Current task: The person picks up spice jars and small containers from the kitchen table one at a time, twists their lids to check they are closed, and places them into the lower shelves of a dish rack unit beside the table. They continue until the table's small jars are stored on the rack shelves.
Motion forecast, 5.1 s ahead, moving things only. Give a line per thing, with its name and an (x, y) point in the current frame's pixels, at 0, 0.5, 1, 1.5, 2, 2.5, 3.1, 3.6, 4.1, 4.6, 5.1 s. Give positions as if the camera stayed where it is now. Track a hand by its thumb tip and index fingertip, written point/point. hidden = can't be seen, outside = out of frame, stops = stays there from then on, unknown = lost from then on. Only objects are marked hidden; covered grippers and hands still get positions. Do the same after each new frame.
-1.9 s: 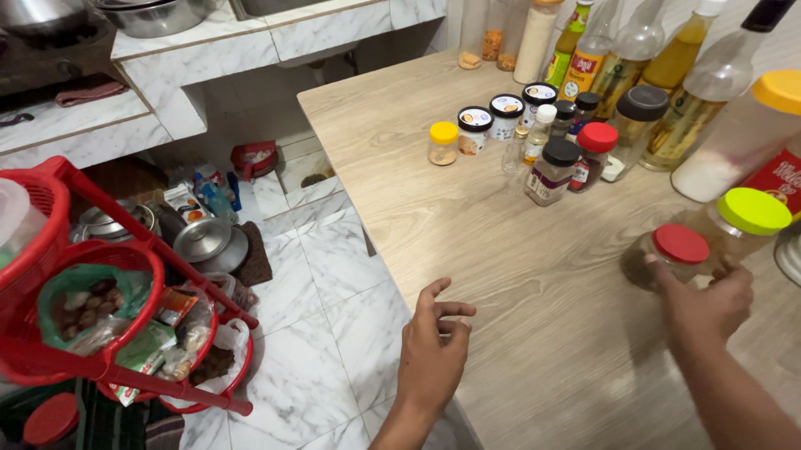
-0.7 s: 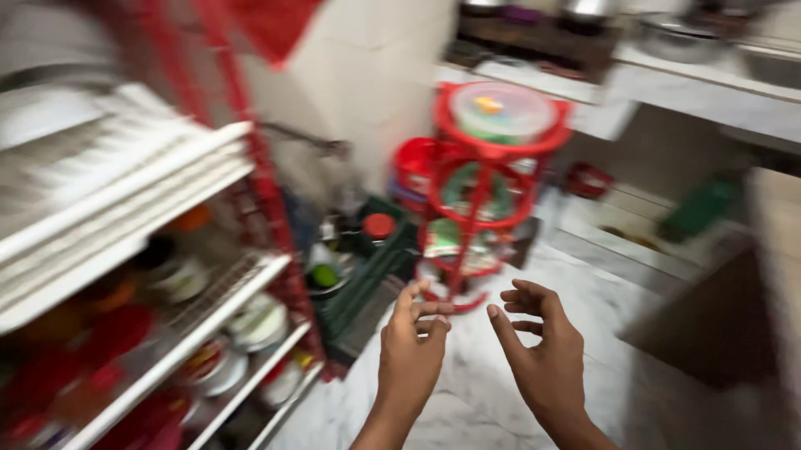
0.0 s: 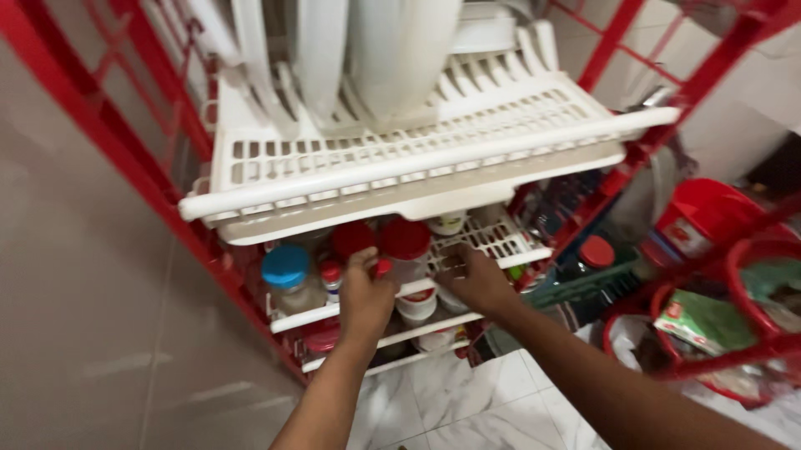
translucent plastic container with wide red lid: (405, 250) (401, 250) (447, 247) (621, 308) outside hidden hidden hidden hidden hidden hidden
left hand: (390, 277)/(373, 249) (376, 278)/(377, 266) (434, 268)/(415, 255) (622, 300)/(584, 305) outside unknown
right hand: (437, 276)/(446, 257) (423, 250)/(425, 247) (488, 247)/(480, 248) (685, 326)/(662, 323) outside unknown

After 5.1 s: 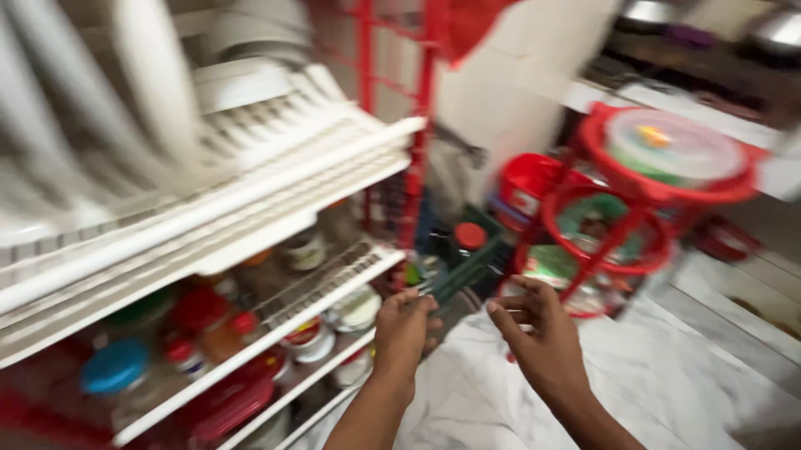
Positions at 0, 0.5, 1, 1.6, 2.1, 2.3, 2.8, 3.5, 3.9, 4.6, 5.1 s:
orange spice jar with red lid: (210, 325) (149, 321) hidden hidden (226, 280) (298, 282) (636, 335) outside outside outside outside
left hand: (427, 300)/(420, 293) (203, 329)/(202, 319) (196, 332)/(209, 335) (171, 308)/(182, 304) (250, 300)/(233, 281) (334, 311)/(298, 264) (613, 376)/(576, 312) outside outside outside outside
right hand: (493, 308)/(513, 282) (235, 317)/(240, 282) (226, 345)/(224, 330) (230, 318)/(238, 303) (258, 293)/(287, 250) (323, 301)/(353, 263) (602, 352)/(626, 314) outside outside outside outside

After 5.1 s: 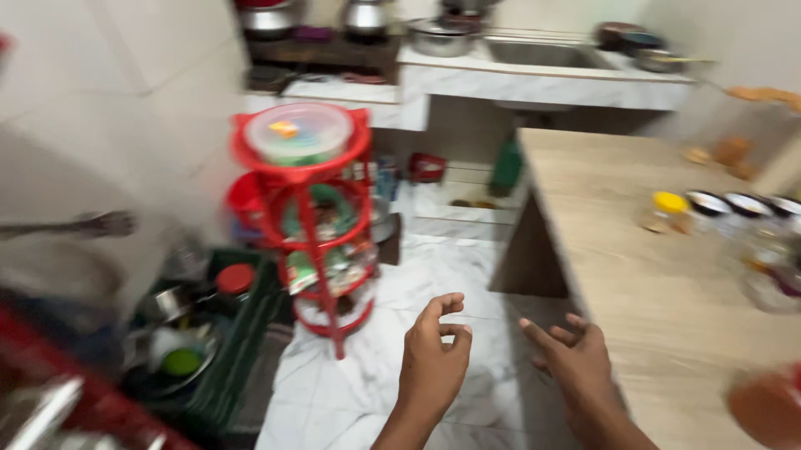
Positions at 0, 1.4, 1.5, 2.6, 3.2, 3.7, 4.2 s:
clear jar with blue lid: hidden outside outside outside (81, 402) (391, 303) (753, 296)
left hand: (464, 328)/(460, 299) outside outside outside (125, 408)/(75, 381) (413, 324)/(368, 282) (730, 343)/(684, 256)
right hand: (526, 325)/(573, 324) outside outside outside (122, 404)/(169, 342) (401, 313)/(426, 280) (757, 332)/(775, 298)

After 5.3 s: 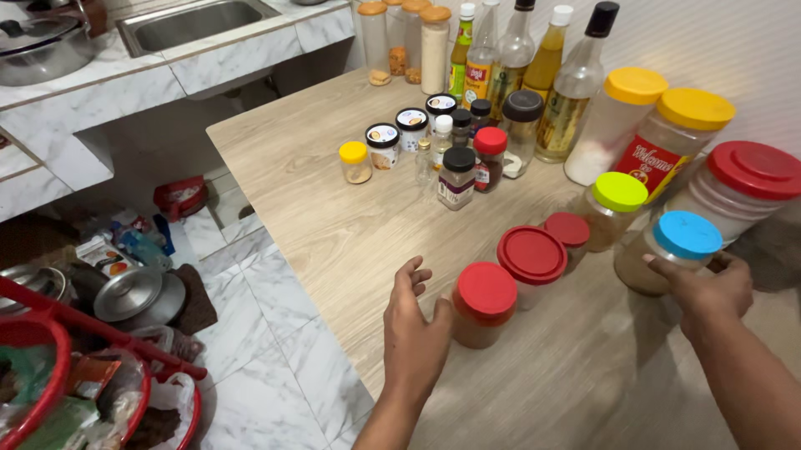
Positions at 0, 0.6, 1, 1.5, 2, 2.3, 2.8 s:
left hand: (443, 300)/(418, 262) (420, 304)/(393, 265) (343, 345)/(315, 296) outside unknown
right hand: (651, 260)/(717, 261) (615, 273)/(681, 269) (427, 296)/(477, 246) outside/(88, 417) outside unknown

